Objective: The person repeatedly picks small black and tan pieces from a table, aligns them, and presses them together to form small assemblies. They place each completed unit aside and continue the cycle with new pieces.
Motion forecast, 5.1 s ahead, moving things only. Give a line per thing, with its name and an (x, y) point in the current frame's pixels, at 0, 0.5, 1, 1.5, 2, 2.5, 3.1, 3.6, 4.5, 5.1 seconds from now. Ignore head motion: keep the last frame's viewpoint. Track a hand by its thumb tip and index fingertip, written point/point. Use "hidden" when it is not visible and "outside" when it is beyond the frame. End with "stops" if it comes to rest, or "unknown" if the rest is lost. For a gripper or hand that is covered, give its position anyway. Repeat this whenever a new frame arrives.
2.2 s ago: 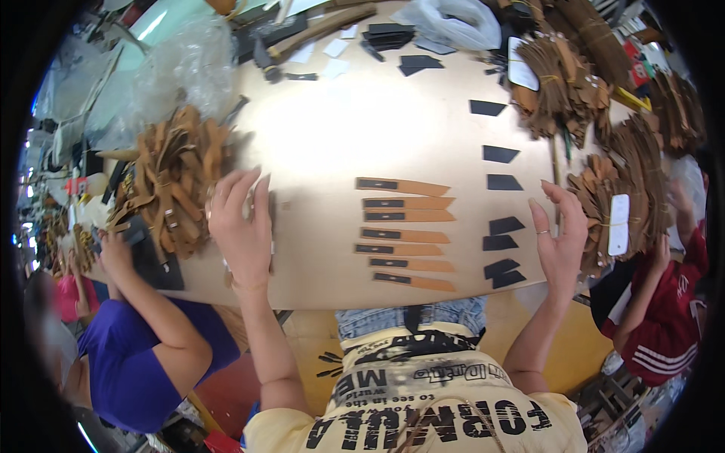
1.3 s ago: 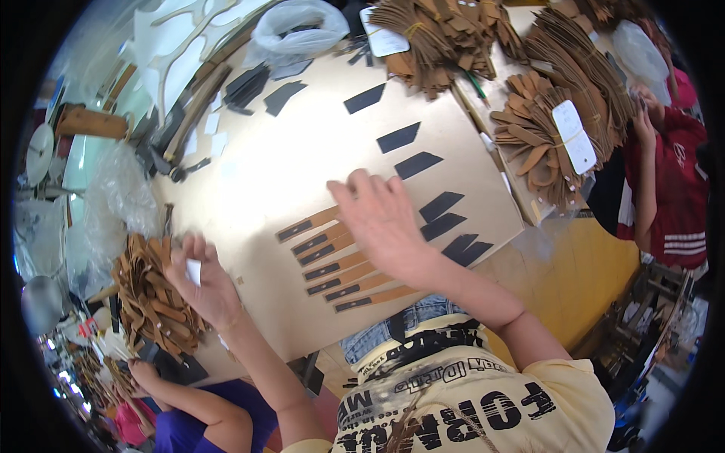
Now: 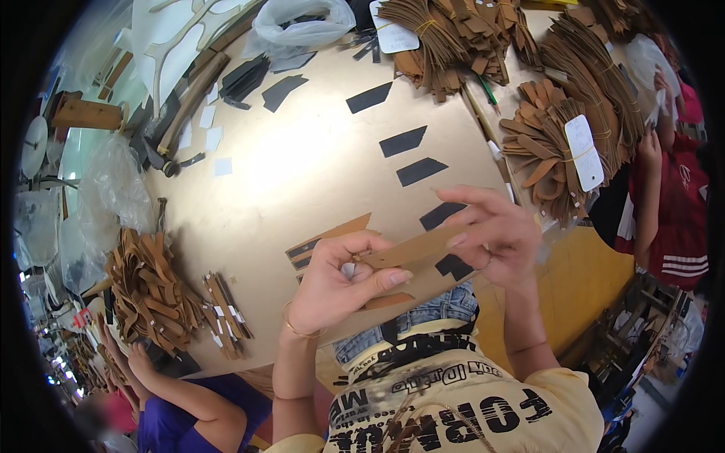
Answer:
tan leather strip: (413, 250) (426, 201) (411, 178) (411, 178) (416, 175) stops
left hand: (405, 272)/(405, 252) (400, 221)/(396, 217) (384, 182)/(376, 184) (385, 185)/(376, 185) (389, 197)/(393, 178) (377, 215)/(395, 184) (370, 217)/(398, 182) (373, 215)/(398, 181) (373, 211)/(397, 180) (390, 187)/(391, 160)
right hand: (448, 259)/(448, 226) (439, 207)/(446, 175) (427, 179)/(434, 156) (427, 179)/(434, 156) (427, 177)/(436, 155) (424, 178)/(436, 154) (444, 170)/(451, 143) (446, 172)/(450, 160) (446, 167)/(461, 141) (427, 205)/(418, 180)

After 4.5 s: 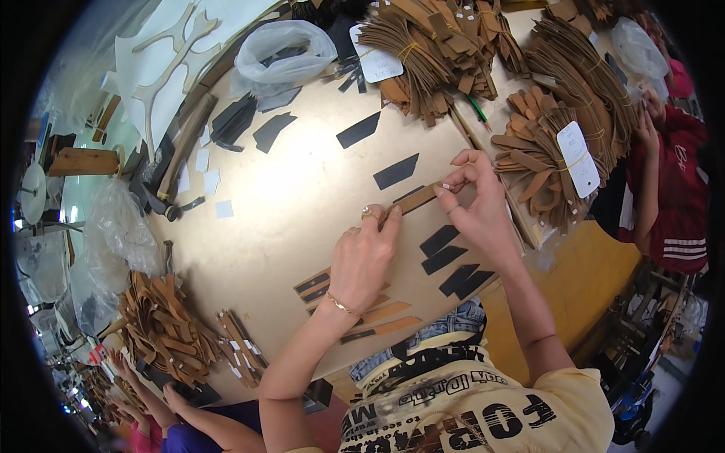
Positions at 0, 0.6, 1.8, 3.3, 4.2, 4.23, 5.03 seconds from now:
tan leather strip: (416, 199) (415, 200) (417, 193) (423, 191) (227, 330) (228, 330) (242, 334)
tan leather strip: (314, 281) (314, 281) (314, 281) (314, 281) (314, 281) (314, 281) (325, 266)
small white square: hidden hidden (383, 226) (405, 195) (240, 354) (251, 346) (251, 346)
left hand: (374, 240)/(394, 207) (388, 216)/(386, 190) (376, 224)/(380, 205) (407, 221)/(397, 208) (240, 328)/(225, 316) (254, 321)/(240, 307) (313, 269)/(309, 264)
right hand: (441, 190)/(454, 162) (426, 229)/(414, 206) (419, 194)/(419, 185) (448, 184)/(447, 162) outside outside outside

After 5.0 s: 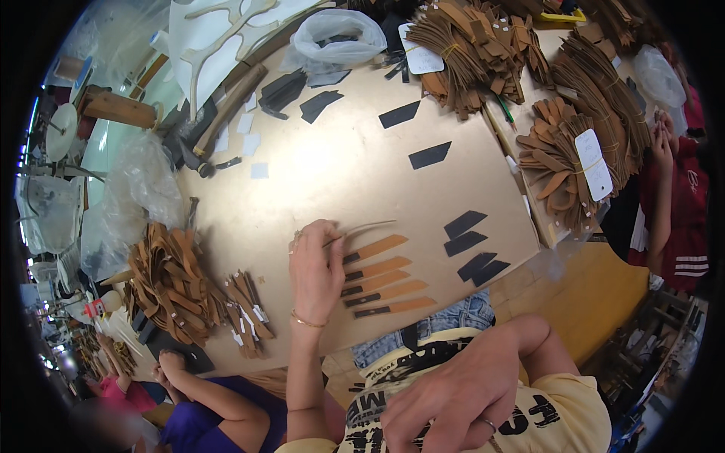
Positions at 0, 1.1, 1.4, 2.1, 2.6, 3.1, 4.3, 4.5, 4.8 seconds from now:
tan leather strip: (355, 230) (396, 239) (446, 260) (442, 261) (445, 235) (440, 224) (443, 221) (445, 222) (450, 226)
black angled patch: (464, 223) (464, 223) (464, 223) (450, 222) (452, 201) stops
left hand: (337, 241)/(335, 234) (397, 247)/(390, 230) (439, 264)/(437, 247) (416, 281)/(412, 265) (433, 238)/(427, 229) (424, 229)/(419, 226) (425, 244)/(435, 222) (427, 252)/(443, 227) (436, 256)/(455, 231)
right hand: outside (493, 197)/(497, 175) (494, 240)/(479, 205) (459, 211)/(460, 191) (467, 226)/(465, 198) (463, 213)/(468, 184) stops

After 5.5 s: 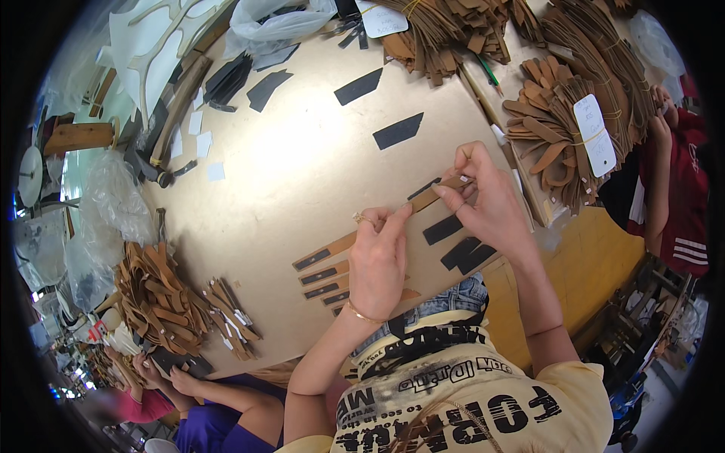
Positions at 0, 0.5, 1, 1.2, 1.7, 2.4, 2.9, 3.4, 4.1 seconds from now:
tan leather strip: (424, 199) (424, 198) (423, 198) (424, 198) (426, 198) (428, 194) (430, 188) (435, 188) (447, 180)
left hand: (398, 228)/(409, 206) (398, 230)/(414, 204) (397, 234)/(411, 205) (396, 234)/(412, 205) (397, 237)/(409, 201) (400, 234)/(410, 202) (409, 213)/(405, 188) (420, 215)/(416, 199) (353, 182)/(344, 167)
right hand: (442, 188)/(458, 165) (441, 188)/(458, 164) (440, 189)/(458, 165) (440, 188)/(459, 165) (444, 189)/(460, 162) (461, 183)/(464, 164) (425, 219)/(422, 198) (440, 189)/(440, 181) (448, 186)/(447, 160)

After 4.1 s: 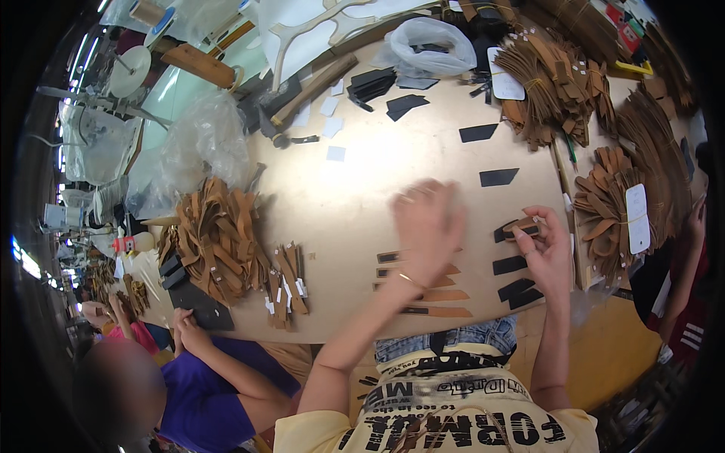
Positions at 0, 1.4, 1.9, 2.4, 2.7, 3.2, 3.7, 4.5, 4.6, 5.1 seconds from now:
tan leather strip: (521, 226) (510, 226) (511, 227) (521, 223) (437, 220) (290, 274) stops
tan leather strip: (390, 257) (390, 257) (390, 257) (390, 257) (390, 257) (390, 257) (429, 233) (471, 237) (481, 241) (490, 218)
black angled patch: (498, 177) (498, 177) (498, 177) (498, 177) (498, 177) (498, 177) (498, 177) (495, 183) (491, 201) (494, 202)
small white square: (335, 153) (491, 228) (493, 225) (412, 248) (361, 261) (286, 277) stops
left hand: (449, 206)/(445, 191) (484, 254)/(489, 237) (472, 250)/(483, 231) (511, 230)/(510, 217) (440, 233)/(440, 216) (375, 263)/(371, 246) (417, 246)/(419, 238) (458, 241)/(472, 228) (468, 247)/(481, 233) (471, 226)/(475, 202)
right hand: (519, 233)/(524, 212) (509, 241)/(521, 205) (507, 263)/(507, 232) (533, 227)/(539, 207) (535, 224)/(543, 202) (502, 244)/(503, 227) (556, 251)/(564, 241) (497, 190)/(500, 177) (501, 202)/(504, 189) (505, 224)/(508, 213)

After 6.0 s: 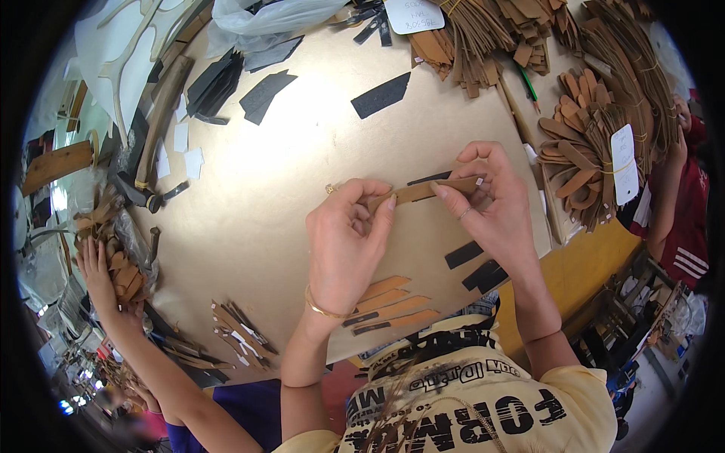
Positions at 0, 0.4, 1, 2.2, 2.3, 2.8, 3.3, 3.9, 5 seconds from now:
tan leather strip: (419, 191) (419, 191) (433, 192) (436, 209) (437, 206) (454, 196) (451, 200) (463, 205) (465, 206)
black angled patch: (429, 179) (429, 179) (429, 179) (446, 171) (445, 172) (439, 179) (433, 182) (427, 184) (425, 183)
small white square: (194, 163) (194, 163) (194, 163) (194, 163) (194, 163) (194, 163) (194, 163) (226, 171) (229, 160)
left hand: (388, 201)/(382, 193) (388, 202)/(382, 193) (388, 217)/(408, 193) (408, 206)/(399, 161) (421, 209)/(409, 158) (420, 194)/(411, 184) (288, 166)/(271, 148) (251, 174)/(247, 173) (245, 157)/(236, 167)
right hand: (442, 189)/(459, 159) (442, 188)/(463, 156) (442, 185)/(463, 151) (427, 211)/(420, 177) (426, 203)/(422, 170) (448, 181)/(446, 142) (452, 177)/(448, 135) (442, 179)/(444, 134) (438, 177)/(439, 133)

